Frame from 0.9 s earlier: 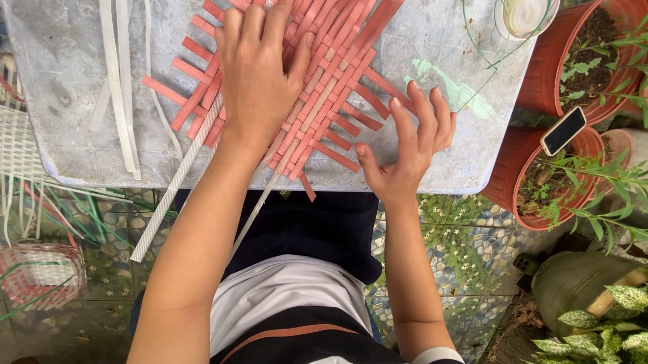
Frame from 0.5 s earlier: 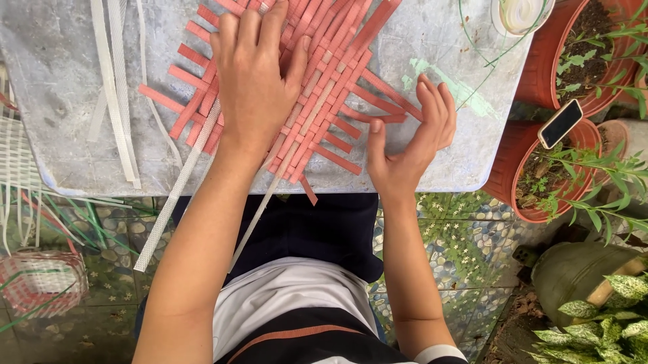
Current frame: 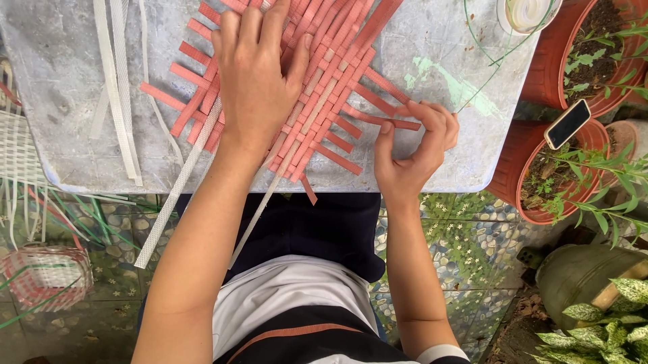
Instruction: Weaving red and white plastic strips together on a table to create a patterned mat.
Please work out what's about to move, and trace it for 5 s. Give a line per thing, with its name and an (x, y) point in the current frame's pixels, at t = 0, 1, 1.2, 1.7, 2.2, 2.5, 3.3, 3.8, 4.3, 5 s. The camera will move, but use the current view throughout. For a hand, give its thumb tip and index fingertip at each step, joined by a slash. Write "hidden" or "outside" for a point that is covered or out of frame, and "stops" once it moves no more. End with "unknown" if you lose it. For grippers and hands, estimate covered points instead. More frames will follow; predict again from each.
right hand: (393, 121)/(404, 113) (403, 120)/(394, 116) (414, 118)/(392, 111) (413, 112)/(403, 87) (389, 100)/(400, 124) (384, 139)/(396, 95) (398, 135)/(432, 87) (387, 134)/(406, 92) (363, 137)/(394, 94) (382, 164)/(429, 107)

